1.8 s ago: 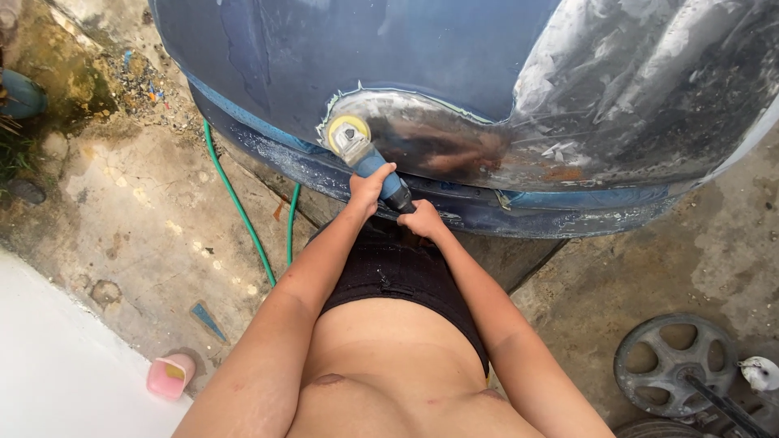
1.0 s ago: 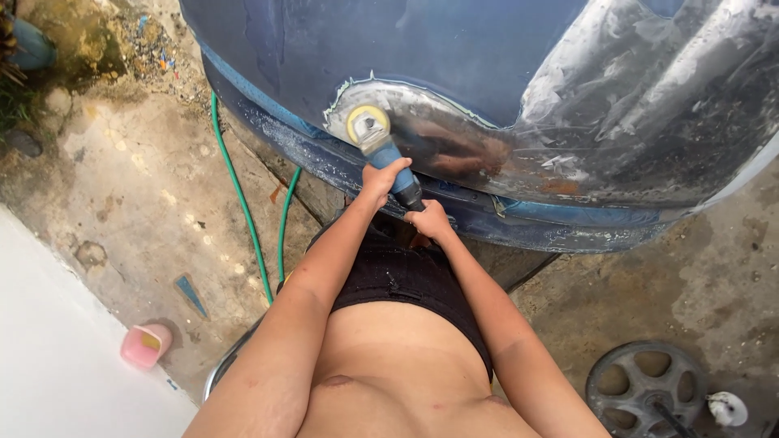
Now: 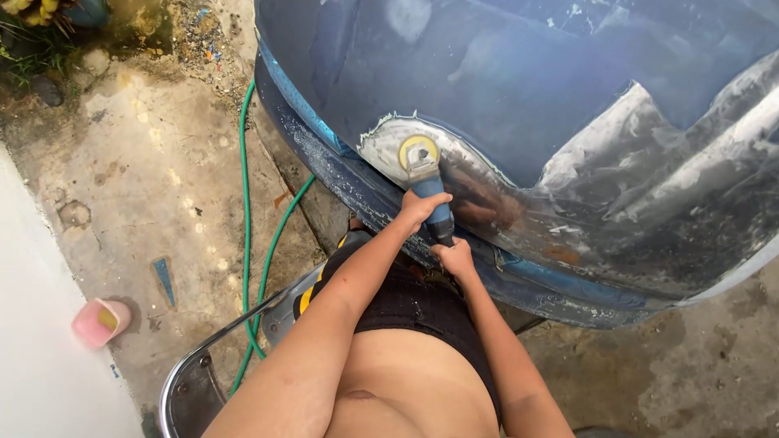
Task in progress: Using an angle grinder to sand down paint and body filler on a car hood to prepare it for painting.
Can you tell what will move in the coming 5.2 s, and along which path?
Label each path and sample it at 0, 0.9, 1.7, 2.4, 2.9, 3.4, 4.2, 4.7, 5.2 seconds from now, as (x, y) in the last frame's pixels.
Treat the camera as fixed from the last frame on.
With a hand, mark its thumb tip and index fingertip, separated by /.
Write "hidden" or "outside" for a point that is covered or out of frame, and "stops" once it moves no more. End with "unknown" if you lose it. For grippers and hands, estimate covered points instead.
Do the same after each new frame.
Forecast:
blue angle grinder with yellow disc: (427, 187) (413, 191) (417, 192) (408, 198) (404, 202) (412, 200) (419, 217) (429, 234) (427, 228)
left hand: (456, 194)/(423, 190) (445, 199)/(409, 195) (446, 205)/(412, 195) (436, 208)/(406, 200) (434, 208)/(400, 202) (443, 209)/(408, 200) (451, 227)/(413, 219) (463, 241)/(423, 234) (459, 241)/(420, 233)
right hand: (432, 250)/(436, 255) (422, 255)/(425, 255) (420, 257)/(424, 258) (404, 259)/(409, 262) (408, 262)/(413, 264) (412, 260)/(417, 259) (427, 276)/(431, 274) (433, 290)/(437, 287) (433, 289)/(438, 285)

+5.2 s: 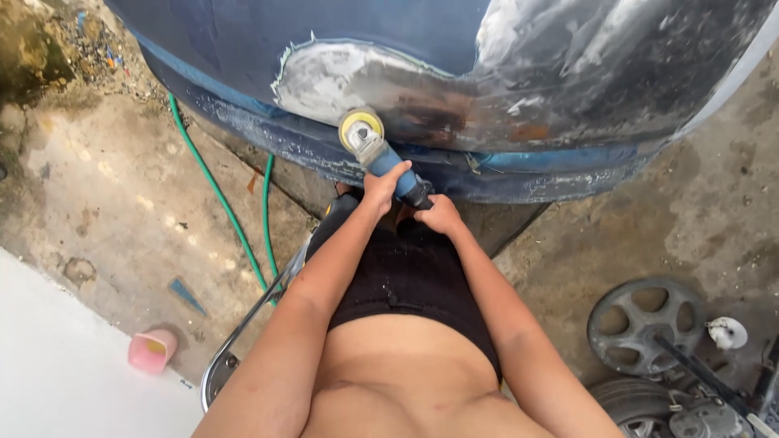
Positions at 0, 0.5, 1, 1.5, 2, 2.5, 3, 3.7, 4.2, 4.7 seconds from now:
blue angle grinder with yellow disc: (383, 159) (384, 161) (376, 160) (356, 158) (388, 139) (374, 129) (322, 116) (341, 116) stops
left hand: (415, 160)/(379, 167) (414, 159)/(378, 168) (404, 154)/(371, 164) (383, 146)/(353, 165) (418, 142)/(382, 139) (401, 132)/(378, 129) (341, 123)/(329, 118) (353, 127)/(343, 118) stops
right hand: (414, 218)/(418, 212) (415, 217)/(419, 208) (408, 215)/(415, 207) (396, 205)/(402, 200) (401, 202)/(407, 203) (375, 189)/(380, 213) (335, 173)/(338, 197) (342, 175)/(340, 198) stops

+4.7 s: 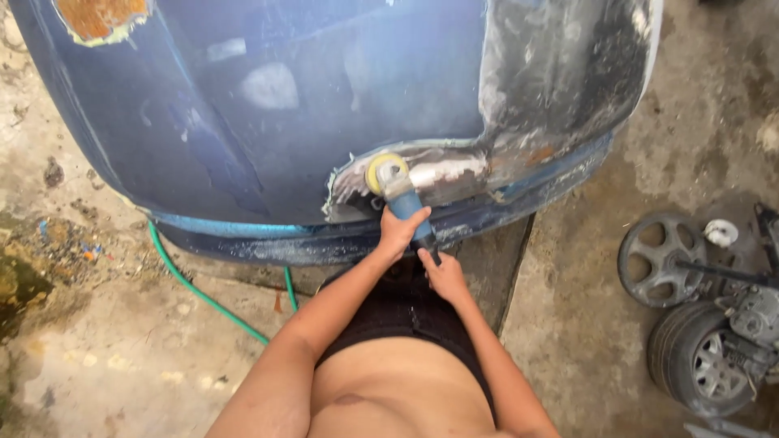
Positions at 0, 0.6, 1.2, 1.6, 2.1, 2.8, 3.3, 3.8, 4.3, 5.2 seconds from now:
blue angle grinder with yellow disc: (403, 202) (379, 206) (418, 192) (408, 192) (408, 190) (380, 199) (428, 189) (422, 197) (408, 198) (431, 198)
left hand: (433, 208)/(404, 203) (410, 208)/(377, 205) (449, 205)/(414, 194) (438, 205)/(404, 195) (438, 204)/(403, 191) (411, 204)/(375, 199) (456, 206)/(422, 191) (451, 211)/(415, 197) (436, 210)/(401, 198) (460, 213)/(427, 199)
right hand: (422, 251)/(427, 273) (402, 244)/(413, 266) (415, 238)/(417, 260) (411, 240)/(416, 262) (410, 238)/(415, 261) (397, 239)/(407, 259) (421, 238)/(422, 260) (419, 242)/(422, 265) (415, 240)/(420, 261) (422, 242)/(424, 262)

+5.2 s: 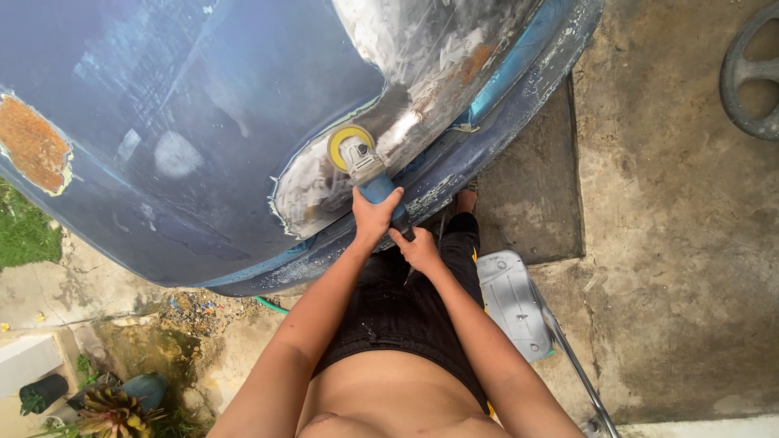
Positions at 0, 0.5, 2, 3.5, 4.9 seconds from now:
blue angle grinder with yellow disc: (374, 184) (368, 182) (388, 175) (402, 160) (404, 170)
left hand: (403, 187)/(373, 185) (401, 182)/(353, 184) (422, 165)/(388, 179) (436, 149)/(400, 163) (439, 165)/(400, 173)
right hand: (389, 229)/(400, 248) (387, 226)/(400, 246) (423, 204)/(445, 214) (435, 189)/(457, 202) (430, 201)/(449, 220)

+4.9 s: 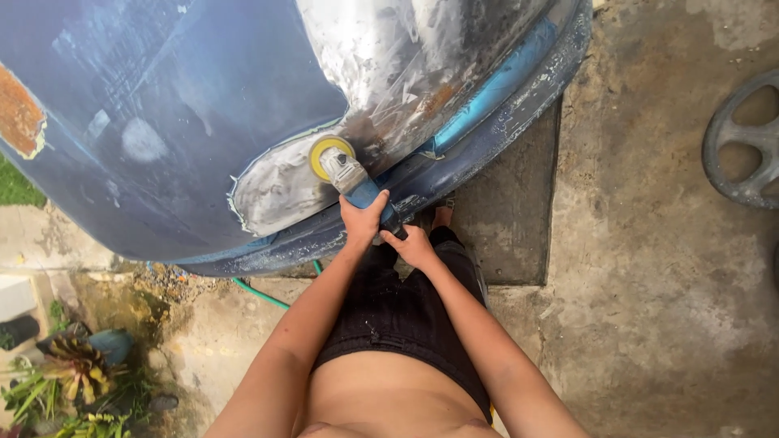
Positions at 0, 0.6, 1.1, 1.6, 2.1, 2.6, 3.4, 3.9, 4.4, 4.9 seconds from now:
blue angle grinder with yellow disc: (358, 190) (348, 185) (343, 190) (326, 199) (341, 190) (352, 183) (334, 191) (364, 177) stops
left hand: (389, 191)/(356, 191) (373, 195)/(343, 190) (370, 202)/(338, 194) (355, 206)/(323, 202) (369, 197)/(338, 195) (379, 187)/(349, 190) (364, 184)/(337, 195) (396, 166)/(377, 181) (382, 175)/(369, 180) (380, 181)/(365, 180)
right hand: (378, 224)/(394, 244) (358, 232)/(363, 255) (354, 236)/(361, 258) (344, 242)/(353, 262) (355, 237)/(365, 258) (370, 227)/(382, 248) (369, 224)/(389, 239) (407, 209)/(423, 233) (404, 218)/(417, 245) (400, 220)/(406, 248)

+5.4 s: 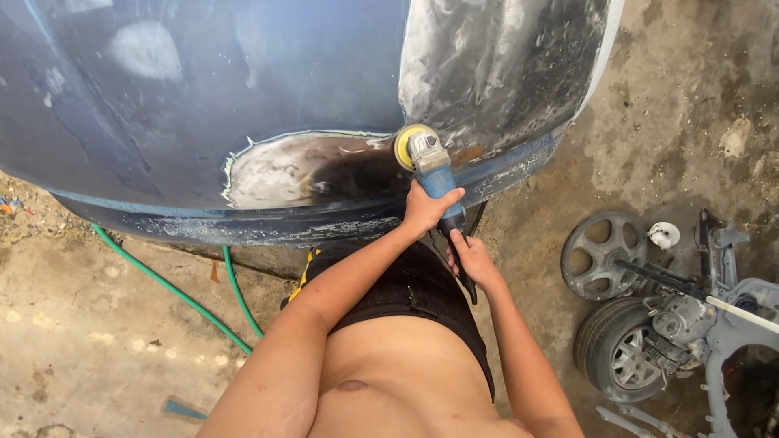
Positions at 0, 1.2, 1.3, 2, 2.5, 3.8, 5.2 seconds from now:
blue angle grinder with yellow disc: (436, 179) (412, 191) (412, 190) (433, 178) (446, 168) (433, 178) (430, 183)
left hand: (464, 189)/(425, 181) (444, 202)/(409, 196) (443, 202)/(408, 196) (465, 186)/(426, 180) (479, 175)/(438, 171) (464, 187)/(425, 180) (460, 192)/(421, 186)
right hand: (451, 228)/(446, 254) (433, 238)/(431, 262) (433, 238)/(430, 261) (455, 226)/(454, 251) (470, 217)/(470, 241) (453, 228)/(449, 251) (449, 232)/(446, 256)

